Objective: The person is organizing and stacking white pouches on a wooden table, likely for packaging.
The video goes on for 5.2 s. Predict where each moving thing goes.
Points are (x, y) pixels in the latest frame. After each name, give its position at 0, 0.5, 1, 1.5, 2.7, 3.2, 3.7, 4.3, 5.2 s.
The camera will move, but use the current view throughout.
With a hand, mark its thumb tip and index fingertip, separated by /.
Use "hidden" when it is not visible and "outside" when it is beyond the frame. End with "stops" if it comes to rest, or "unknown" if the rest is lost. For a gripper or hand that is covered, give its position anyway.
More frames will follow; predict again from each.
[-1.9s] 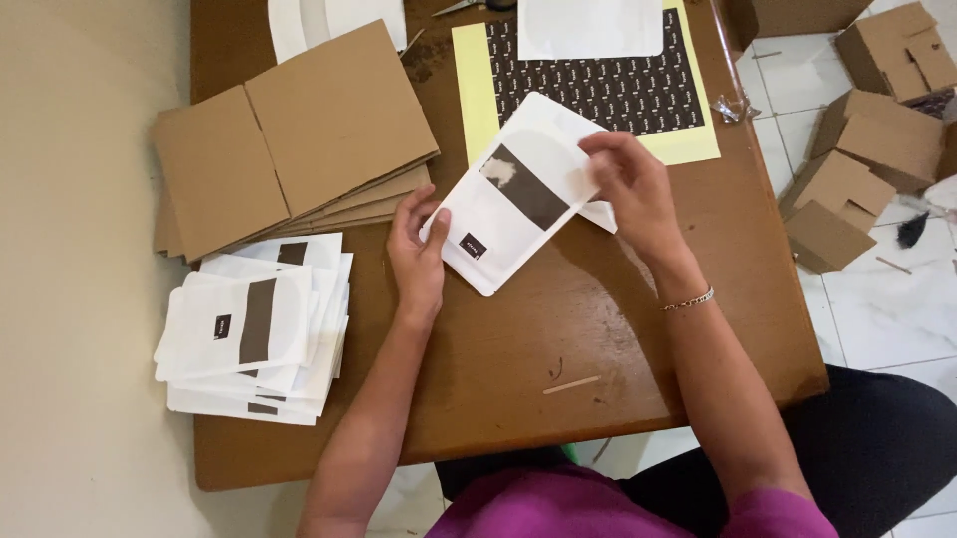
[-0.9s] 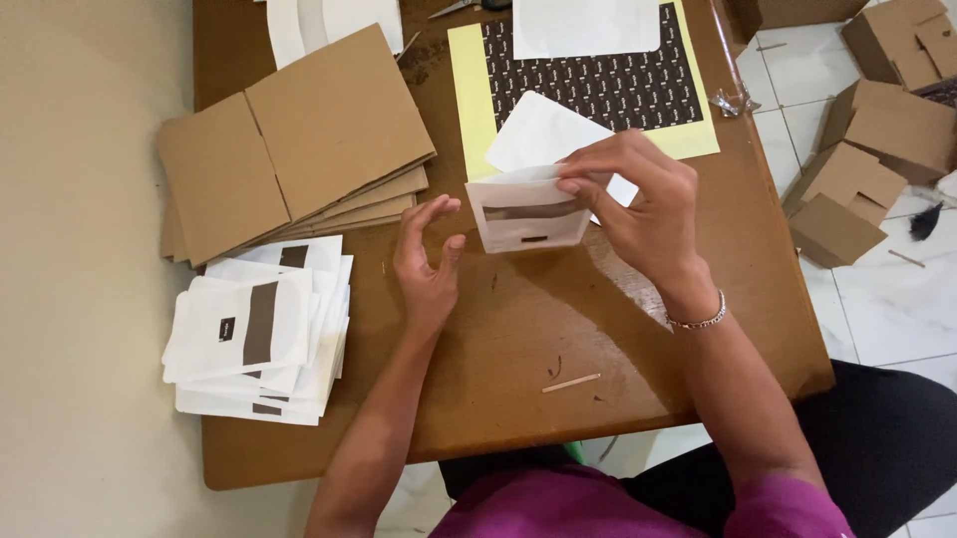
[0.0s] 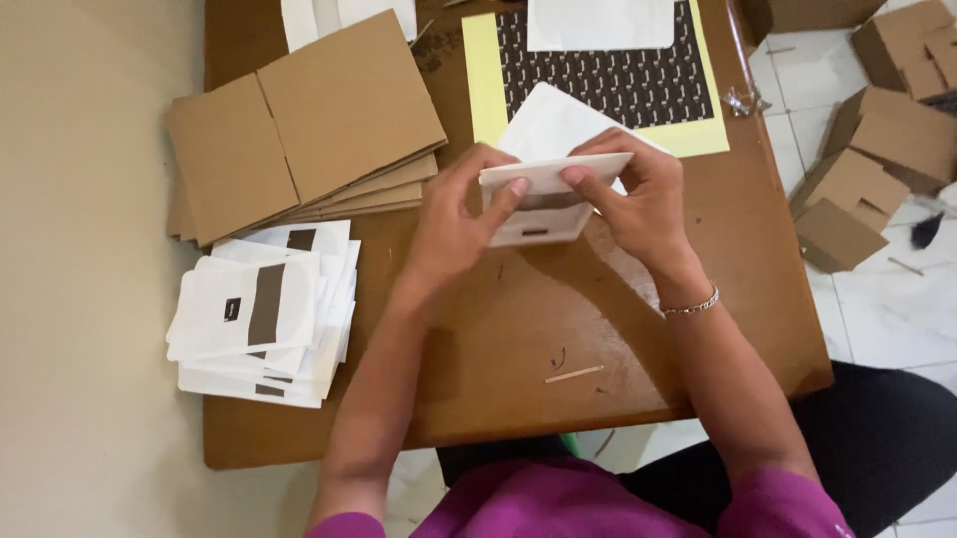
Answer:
white pouch with black label and window: (546, 197) (538, 199) (507, 134) (520, 142) (520, 188) (515, 186) (549, 198) (562, 182) (540, 180)
left hand: (526, 187)/(519, 173) (512, 165)/(511, 156) (446, 107)/(444, 93) (446, 147)/(425, 117) (527, 156)/(529, 159) (517, 171)/(502, 162) (534, 181)/(530, 180) (517, 151)/(502, 151) (498, 133)/(498, 137)
right hand: (566, 173)/(572, 161) (577, 166)/(577, 161) (566, 165)/(572, 168) (592, 137)/(601, 129) (554, 175)/(558, 176) (575, 157)/(572, 165) (574, 163)/(584, 171) (581, 153)/(590, 161) (598, 161)/(584, 178)

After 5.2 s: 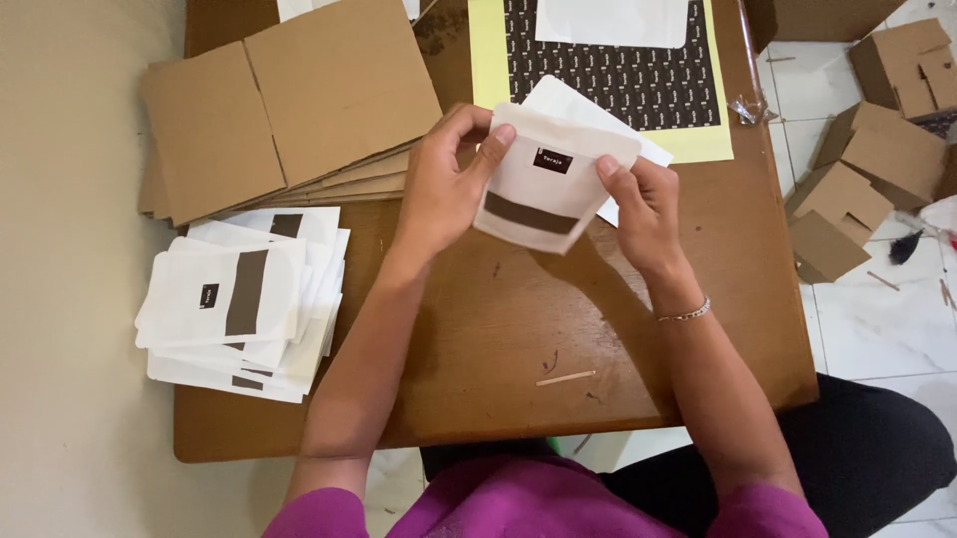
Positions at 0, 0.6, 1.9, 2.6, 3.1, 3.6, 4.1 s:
white pouch with black label and window: (549, 179) (541, 219) (521, 184) (524, 169) (523, 144) (480, 101) (489, 99)
left hand: (511, 128)/(509, 132) (567, 176)/(550, 175) (513, 135)/(497, 162) (471, 102)/(485, 147) (461, 96)/(473, 117) (397, 86)/(401, 73) (397, 77)/(389, 65)
right hand: (609, 163)/(592, 180) (567, 186)/(571, 174) (569, 179)/(582, 184) (562, 171)/(555, 170) (551, 172)/(540, 162) (536, 192)/(539, 180) (557, 173)/(563, 149)

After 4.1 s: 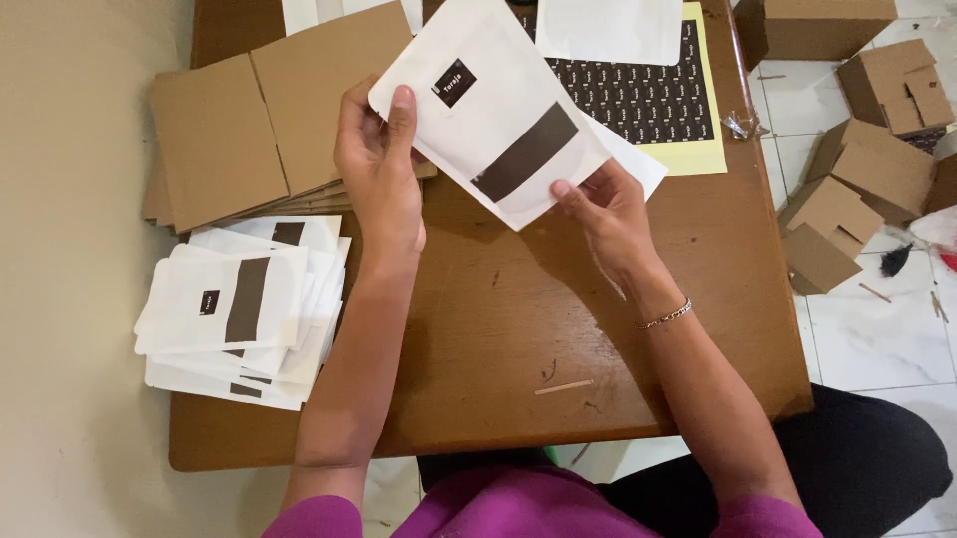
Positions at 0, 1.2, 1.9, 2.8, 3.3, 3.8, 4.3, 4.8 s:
white pouch with black label and window: (490, 114) (536, 184) (540, 218) (544, 224) (546, 220) (553, 217) (554, 215) (550, 221)
left hand: (402, 92)/(394, 80) (523, 164)/(515, 121) (526, 199)/(569, 166) (532, 211)/(576, 169) (510, 207)/(553, 165) (490, 201)/(539, 162) (483, 194)/(533, 151) (504, 192)/(517, 140)
right hand: (556, 185)/(561, 162) (594, 171)/(580, 167) (562, 213)/(556, 204) (568, 220)/(574, 216) (580, 214)/(580, 206) (603, 207)/(595, 200) (613, 197)/(596, 197) (606, 189)/(587, 195)

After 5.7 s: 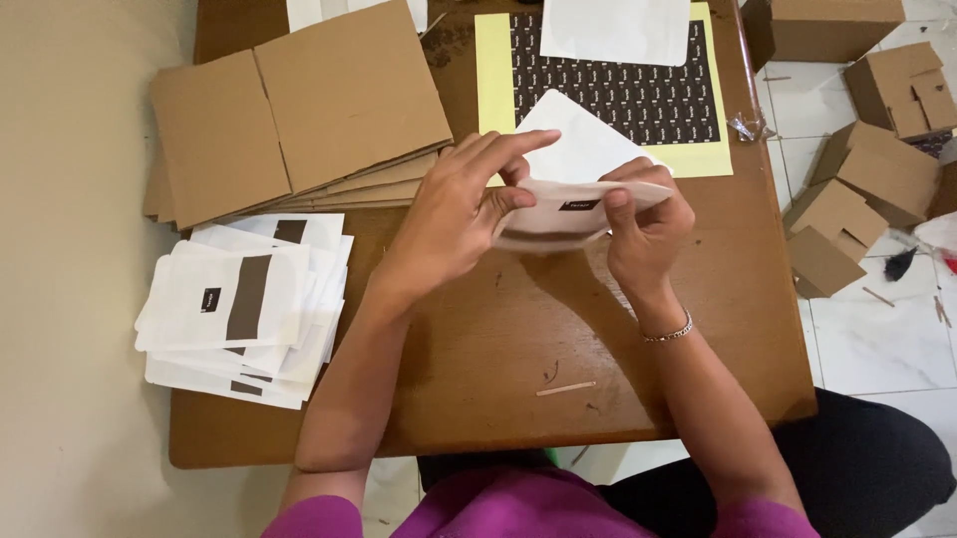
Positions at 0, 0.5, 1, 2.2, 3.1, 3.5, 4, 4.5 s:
white pouch with black label and window: (565, 214) (543, 198) (543, 221) (538, 193) (523, 184) (522, 185) (523, 195) (526, 208)
left hand: (538, 196)/(554, 135) (533, 164)/(532, 117) (577, 197)/(564, 195) (546, 169)/(534, 174) (495, 139)/(494, 162) (488, 135)/(487, 166) (496, 139)/(492, 173) (533, 158)/(517, 182)
right hand: (617, 191)/(611, 196) (575, 195)/(582, 184) (568, 198)/(574, 199) (577, 187)/(584, 182) (582, 182)/(588, 187) (592, 184)/(585, 190) (592, 194)/(584, 194) (575, 190)/(577, 197)

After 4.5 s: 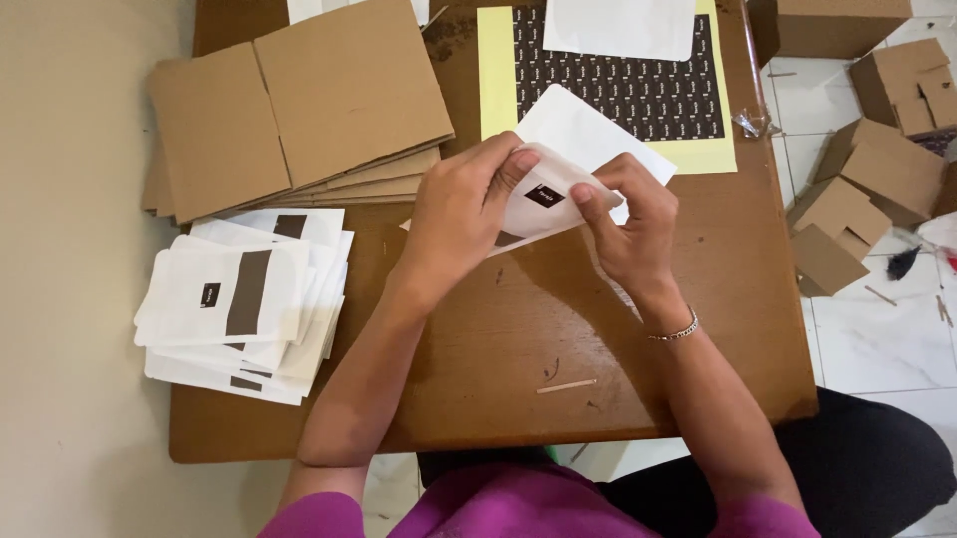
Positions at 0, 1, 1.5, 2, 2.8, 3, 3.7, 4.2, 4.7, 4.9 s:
white pouch with black label and window: (529, 205) (538, 222) (530, 224) (541, 222) (535, 200) (532, 199) (537, 184) (539, 211) (550, 227) (552, 238)
left hand: (538, 154)/(521, 178) (566, 177)/(545, 194) (583, 205)/(551, 214) (559, 185)/(536, 204) (538, 154)/(521, 166) (522, 142)/(509, 161) (499, 134)/(491, 170) (544, 185)/(525, 178) (525, 203)/(590, 158) (545, 213)/(604, 161)
right hand: (579, 187)/(581, 193) (562, 199)/(569, 204) (557, 203)/(566, 209) (567, 213)/(573, 204) (574, 187)/(576, 193) (576, 182)/(584, 195) (607, 184)/(592, 200) (614, 193)/(594, 201) (580, 218)/(571, 215) (576, 222)/(576, 231)

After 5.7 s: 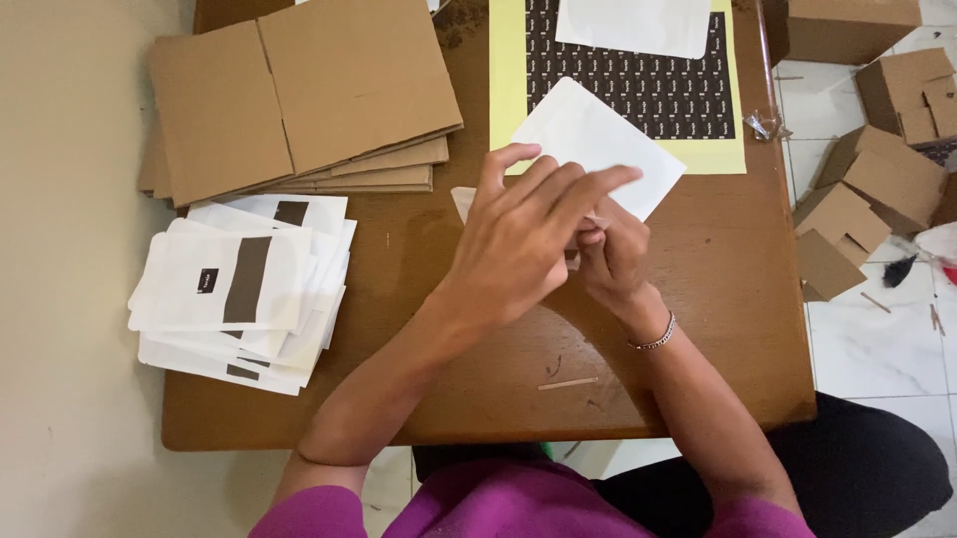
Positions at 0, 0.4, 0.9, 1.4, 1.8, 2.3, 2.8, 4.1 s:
white pouch with black label and window: (568, 247) (561, 244) (559, 230) (550, 188) (536, 132) (137, 276) (214, 300) (233, 296)
plain white pouch: (598, 142) (598, 142) (598, 142) (598, 142) (598, 142) (598, 142) (598, 142) (622, 132)
left hand: (575, 218)/(632, 163) (525, 214)/(598, 158) (510, 199)/(577, 133) (499, 162)/(511, 84) (484, 155)/(426, 103) (197, 306)/(115, 326) (290, 281)/(269, 251) (522, 241)/(514, 184)
right hand: (596, 233)/(576, 236) (599, 234)/(593, 247) (616, 212)/(604, 233) (554, 216)/(577, 208) (554, 213)/(561, 195) (611, 165)/(590, 151) (615, 153)/(588, 156) (620, 161)/(619, 155)

